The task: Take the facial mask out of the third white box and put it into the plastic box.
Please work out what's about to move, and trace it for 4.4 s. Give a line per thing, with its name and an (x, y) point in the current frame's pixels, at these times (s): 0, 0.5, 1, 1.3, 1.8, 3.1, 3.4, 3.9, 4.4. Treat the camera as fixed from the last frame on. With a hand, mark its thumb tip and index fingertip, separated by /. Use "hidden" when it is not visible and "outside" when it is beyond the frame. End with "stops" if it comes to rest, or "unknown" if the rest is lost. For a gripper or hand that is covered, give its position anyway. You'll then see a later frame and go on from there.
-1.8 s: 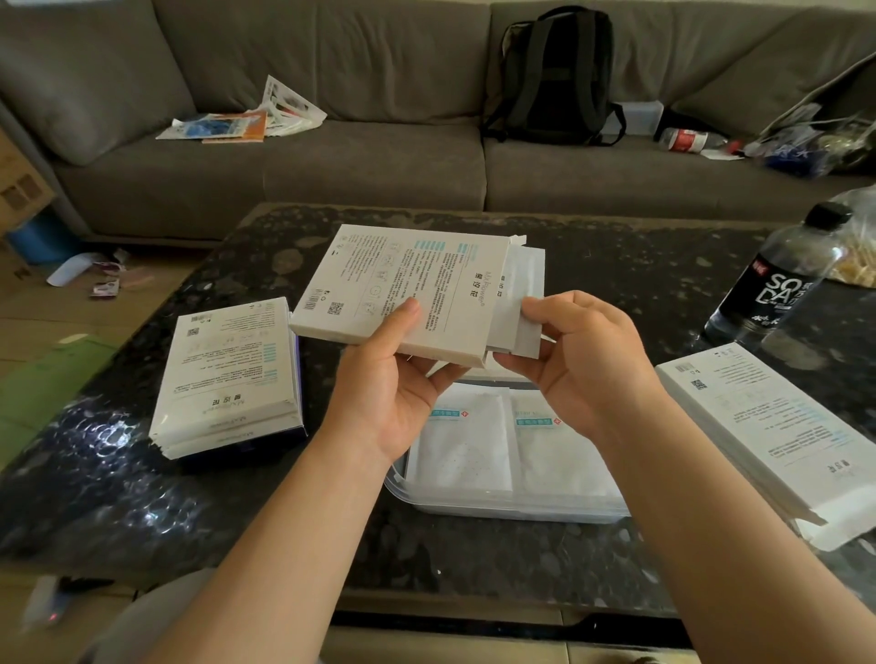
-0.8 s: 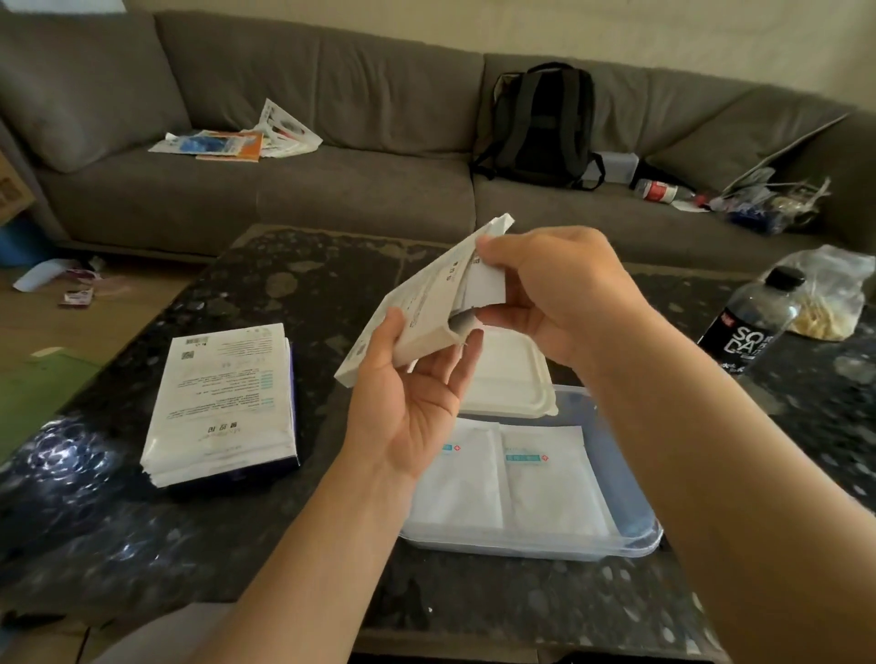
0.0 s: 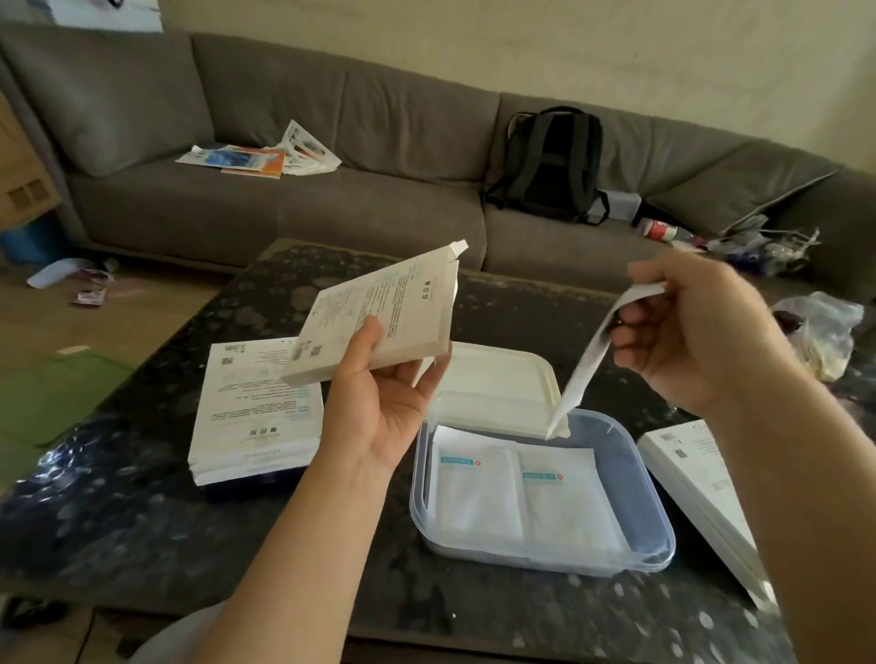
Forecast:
white cardboard mask box: (376, 315) (405, 325) stops
white facial mask sachet: (591, 356) (517, 447) (498, 456) (486, 488) (484, 485) (591, 498) (560, 496) stops
left hand: (386, 319)/(385, 308) (414, 331)/(408, 326) (413, 334)/(404, 327) (411, 331)/(405, 326) (410, 332)/(403, 327) (414, 332)/(408, 326) stops
right hand: (622, 276)/(635, 299) (542, 380)/(515, 425) (507, 439)/(525, 431) (501, 487)/(538, 494) (471, 513)/(476, 435) (555, 471)/(539, 426) (513, 478)/(512, 443) (519, 534)/(523, 450) (532, 537)/(520, 452)

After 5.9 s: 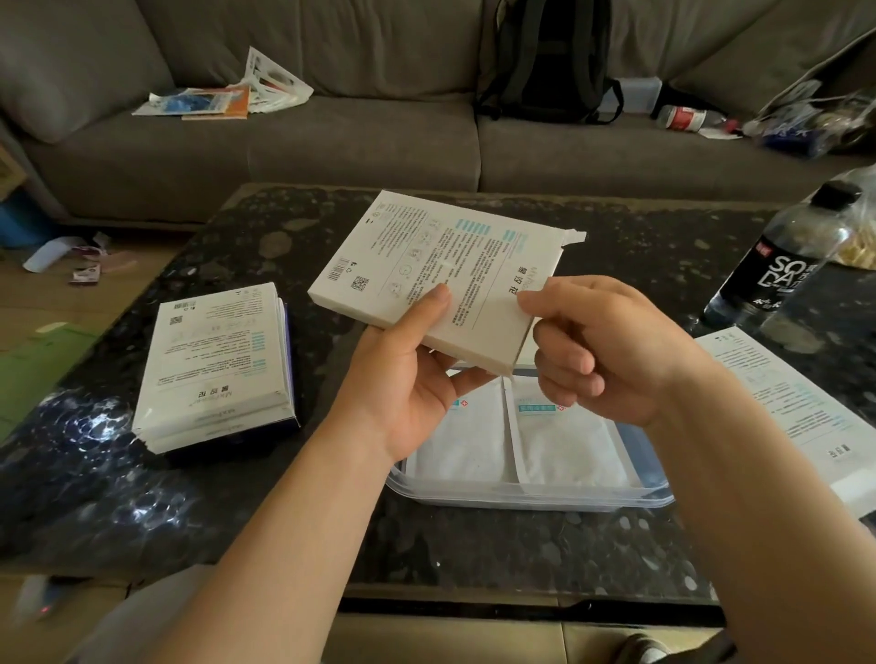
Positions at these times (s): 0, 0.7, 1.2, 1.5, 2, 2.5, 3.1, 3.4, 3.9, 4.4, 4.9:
white cardboard mask box: (438, 274) (417, 270) (412, 272) (407, 265) (361, 255) (355, 248) (348, 246) (345, 245) (351, 245) (351, 247) (359, 252)
white facial mask sachet: hidden (521, 282) (521, 288) (514, 260) (548, 230) (516, 364) (472, 373) (473, 376) (487, 421) (471, 425) (460, 424)
left hand: (453, 299)/(446, 265) (430, 288)/(425, 260) (426, 287)/(422, 260) (406, 277)/(416, 258) (364, 262)/(376, 251) (362, 261)/(363, 248) (355, 260)/(354, 249) (353, 258)/(351, 245) (357, 261)/(354, 247) (361, 261)/(351, 244) (369, 265)/(364, 249)
right hand: (521, 303)/(487, 316) (512, 268)/(538, 310) (502, 279)/(528, 320) (522, 234)/(538, 290) (631, 202)/(600, 211) (540, 311)/(528, 335) (486, 302)/(459, 341) (495, 365)/(521, 358) (512, 422)/(536, 426) (475, 473)/(465, 385) (465, 471)/(446, 383)

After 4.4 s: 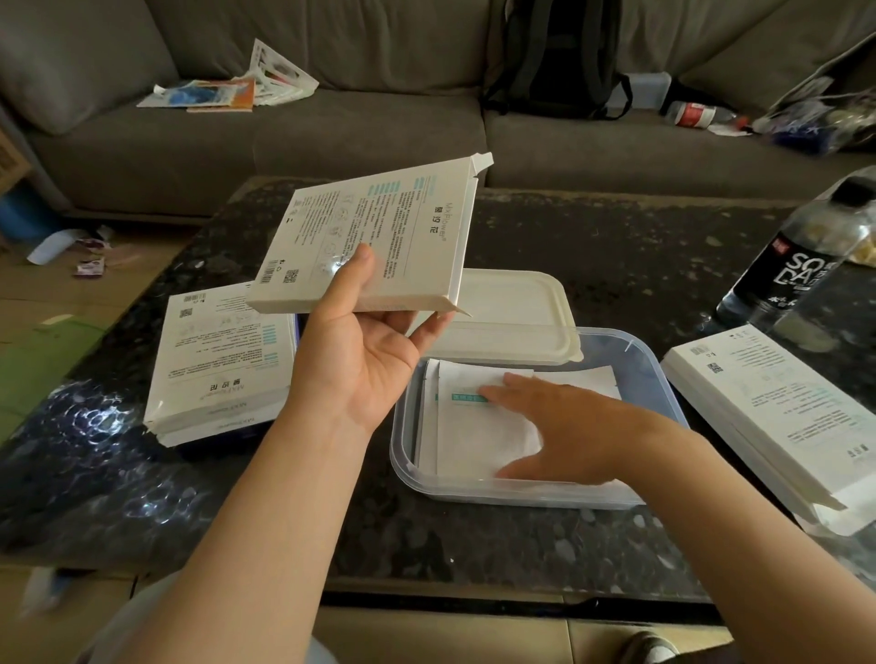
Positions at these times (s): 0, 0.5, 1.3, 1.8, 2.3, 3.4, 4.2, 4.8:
white cardboard mask box: (367, 240) (375, 244) (373, 243) (381, 251) (387, 252) (381, 256) (390, 256) (404, 261)
white facial mask sachet: (486, 422) (475, 420) (464, 421) (468, 423) (473, 427) stops
white facial mask sachet: hidden hidden hidden hidden hidden (537, 258) (623, 404) (563, 422)
left hand: (378, 254)/(366, 237) (386, 258)/(379, 242) (383, 259)/(378, 241) (392, 269)/(386, 251) (398, 266)/(395, 242) (393, 266)/(397, 254) (403, 268)/(400, 251) (415, 273)/(409, 256)
right hand: (489, 470)/(478, 381) (479, 467)/(459, 379) (442, 468)/(424, 387) (439, 466)/(424, 387) (511, 278)/(490, 281) (574, 237)/(548, 242) (638, 328)/(645, 363) (528, 435)/(519, 381)

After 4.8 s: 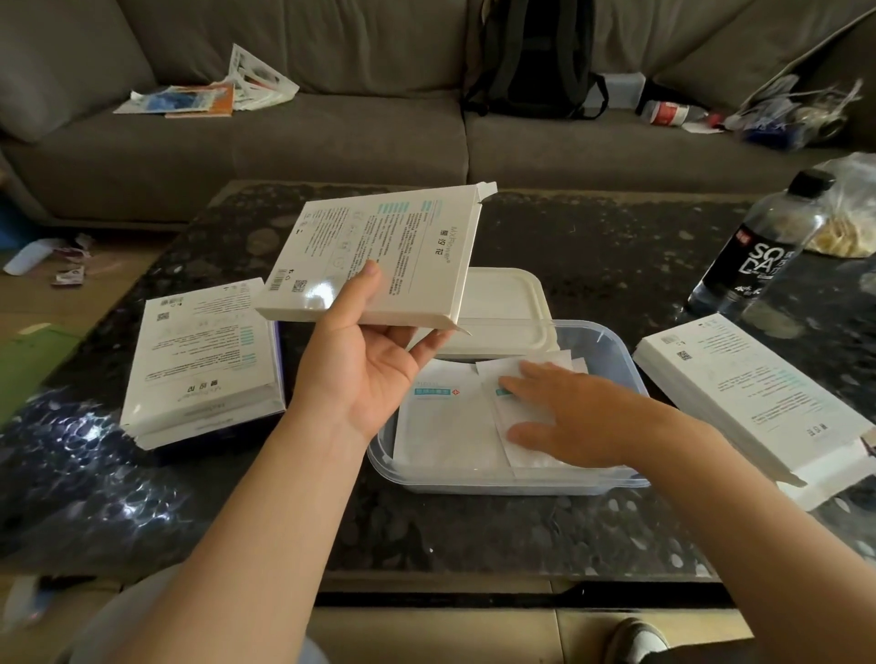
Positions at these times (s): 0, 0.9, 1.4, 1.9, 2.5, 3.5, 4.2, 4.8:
white cardboard mask box: (375, 257) (382, 260) (388, 261) (388, 263) (410, 271) (428, 298) (408, 286) (354, 270)
white facial mask sachet: (537, 411) (548, 414) (549, 414) (547, 415) (555, 421) stops
white facial mask sachet: hidden hidden hidden hidden hidden hidden (494, 305) (555, 250)
left hand: (386, 269)/(381, 253) (391, 271)/(386, 253) (394, 272)/(391, 255) (394, 276)/(391, 256) (424, 284)/(419, 256) (425, 293)/(431, 282) (412, 286)/(412, 275) (361, 268)/(369, 265)
right hand: (504, 425)/(496, 374) (499, 446)/(503, 381) (509, 459)/(499, 374) (515, 465)/(499, 366) (521, 293)/(499, 293) (502, 332)/(473, 315) (511, 306)/(507, 317) (604, 244)/(613, 244)

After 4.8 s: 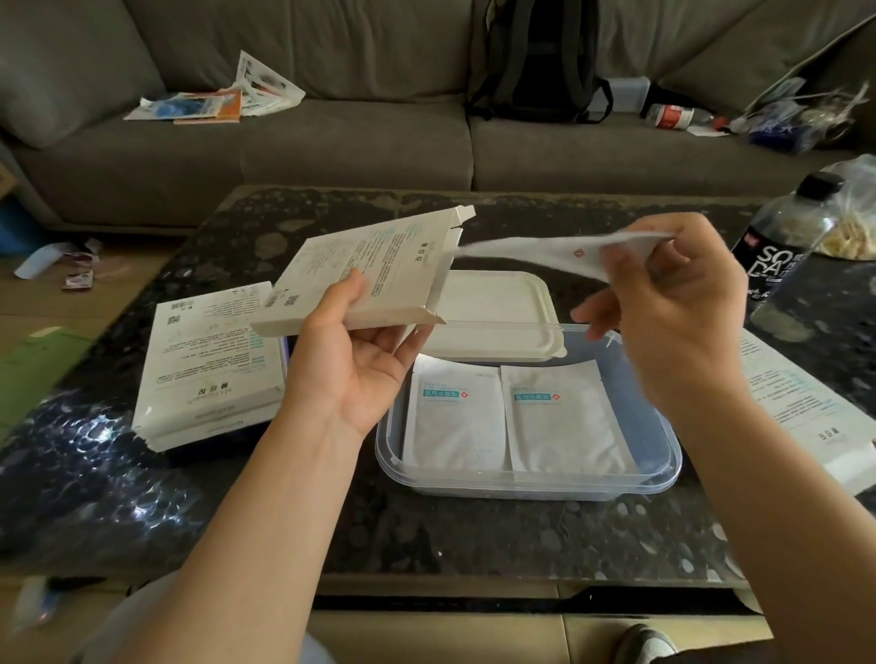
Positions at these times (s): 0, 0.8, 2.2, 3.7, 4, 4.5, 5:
white cardboard mask box: (363, 274) (345, 261) (361, 261) (429, 268) (428, 267) (378, 259) (347, 253)
white facial mask sachet: (564, 253) (489, 395) (455, 414) (457, 422) stops
white facial mask sachet: hidden hidden hidden hidden hidden (516, 310) (543, 316)
left hand: (370, 272)/(378, 269) (354, 263)/(347, 259) (367, 269)/(362, 257) (442, 293)/(430, 257) (446, 299)/(431, 255) (402, 287)/(390, 253) (382, 280)/(365, 256)
right hand: (613, 247)/(622, 248) (499, 364)/(487, 319) (441, 461)/(422, 379) (483, 304)/(479, 287) (491, 311)/(484, 289) (521, 300)/(511, 298) (587, 296)/(596, 267)

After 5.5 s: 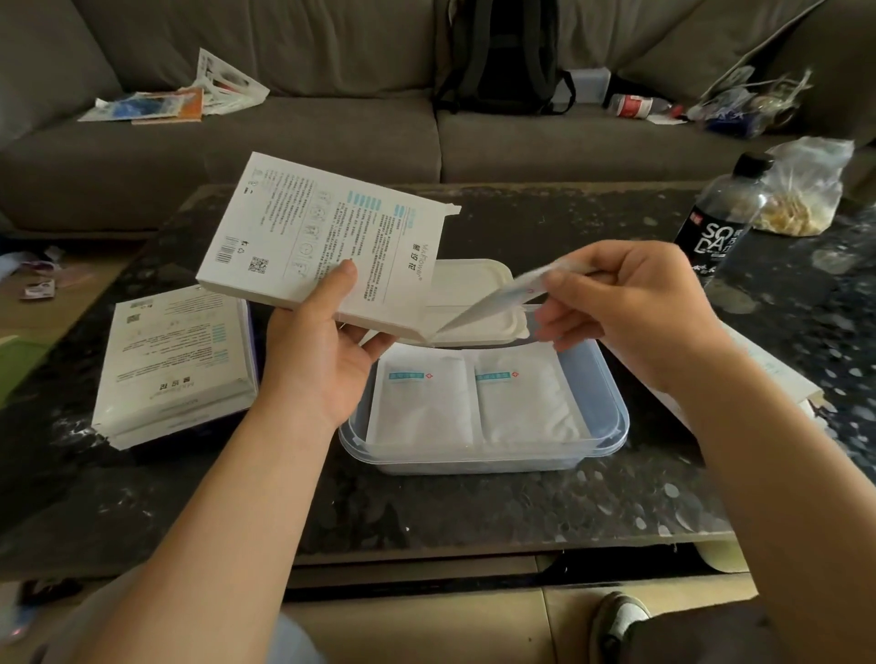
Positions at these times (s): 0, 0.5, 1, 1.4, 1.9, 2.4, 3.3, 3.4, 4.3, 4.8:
white cardboard mask box: (326, 244) (342, 249) (349, 246) (351, 250) (359, 254) (363, 255) (733, 303) (746, 317) (707, 346) (725, 350)
white facial mask sachet: (509, 294) (518, 364) (504, 395) (516, 394) (519, 396) (519, 398) (504, 385) stops
left hand: (360, 270)/(339, 240) (372, 276)/(352, 244) (377, 278)/(359, 246) (381, 280)/(364, 250) (386, 284)/(370, 254) (389, 286)/(371, 255) (731, 300)/(705, 296) (732, 305)/(708, 303) (680, 340)/(664, 345) (704, 336)/(668, 325)
right hand: (547, 275)/(542, 282) (511, 310)/(522, 311) (448, 418)/(452, 349) (467, 427)/(473, 370) (474, 436)/(471, 356) (473, 434)/(474, 355) (865, 283)/(848, 296) (872, 302)/(848, 310) (808, 353)/(790, 365) (826, 338)/(833, 364)

